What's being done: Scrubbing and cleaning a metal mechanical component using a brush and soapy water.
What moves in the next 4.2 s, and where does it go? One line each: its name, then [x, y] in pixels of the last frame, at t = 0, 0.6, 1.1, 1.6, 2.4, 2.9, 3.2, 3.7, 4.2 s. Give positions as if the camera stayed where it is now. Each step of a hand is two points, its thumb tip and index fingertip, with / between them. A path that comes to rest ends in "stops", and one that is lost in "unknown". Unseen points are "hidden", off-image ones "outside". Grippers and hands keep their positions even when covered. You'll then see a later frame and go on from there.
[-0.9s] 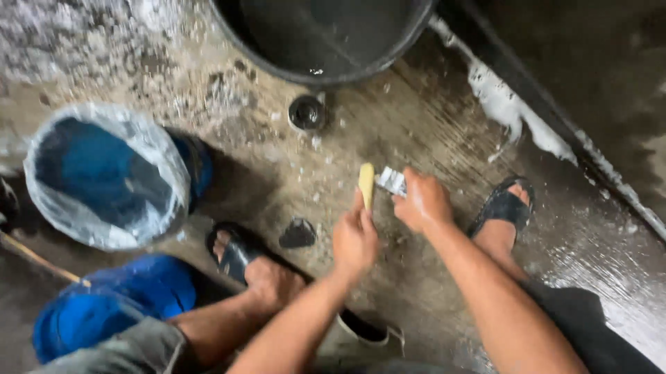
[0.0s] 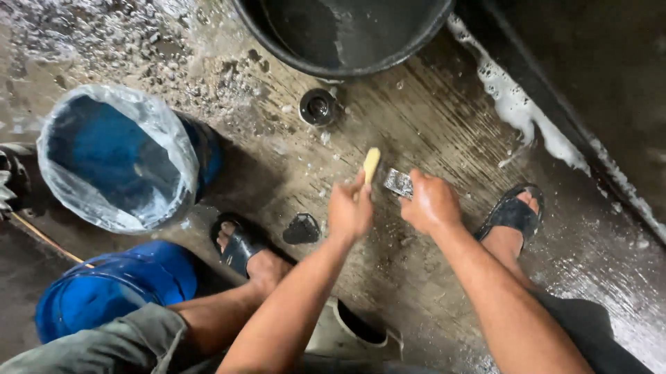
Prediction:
yellow scrub brush: [369, 170] [367, 169] [374, 198] [369, 185] [374, 190] [364, 175] [373, 173] [358, 171] [382, 199]
left hand: [371, 186]/[366, 174] [368, 187]/[361, 181] [373, 206]/[376, 213] [367, 203]/[359, 209] [378, 198]/[373, 195] [367, 187]/[360, 179] [372, 194]/[370, 198] [364, 180]/[358, 171] [389, 219]/[384, 200]
right hand: [405, 200]/[417, 188] [406, 204]/[419, 193] [406, 201]/[417, 190] [405, 203]/[418, 191] [403, 201]/[417, 190] [405, 201]/[419, 189] [405, 201]/[418, 188] [404, 203]/[417, 191] [435, 182]/[424, 182]

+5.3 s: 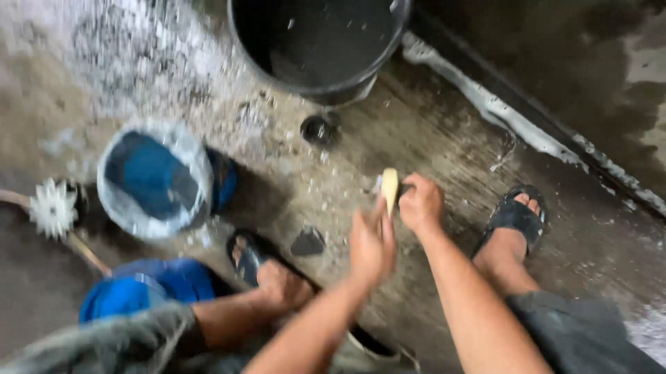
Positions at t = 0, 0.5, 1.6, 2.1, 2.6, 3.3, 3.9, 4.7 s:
yellow scrub brush: [388, 193] [390, 188] [384, 187] [362, 163] [393, 189] [366, 174] [347, 187] [328, 199]
flat metal mechanical component: [399, 190] [400, 182] [397, 185] [400, 189] [393, 189] [401, 191] [399, 193] [389, 204]
left hand: [385, 206]/[383, 190] [388, 209]/[382, 191] [390, 203]/[378, 195] [375, 173]/[371, 170] [388, 202]/[385, 186] [369, 188]/[364, 176] [350, 203]/[350, 205] [342, 211]/[339, 199]
right hand: [413, 190]/[403, 181] [414, 188]/[403, 180] [414, 188]/[401, 181] [420, 189]/[406, 180] [424, 191]/[410, 182] [421, 191]/[407, 183] [427, 195]/[414, 185] [422, 192]/[413, 191]

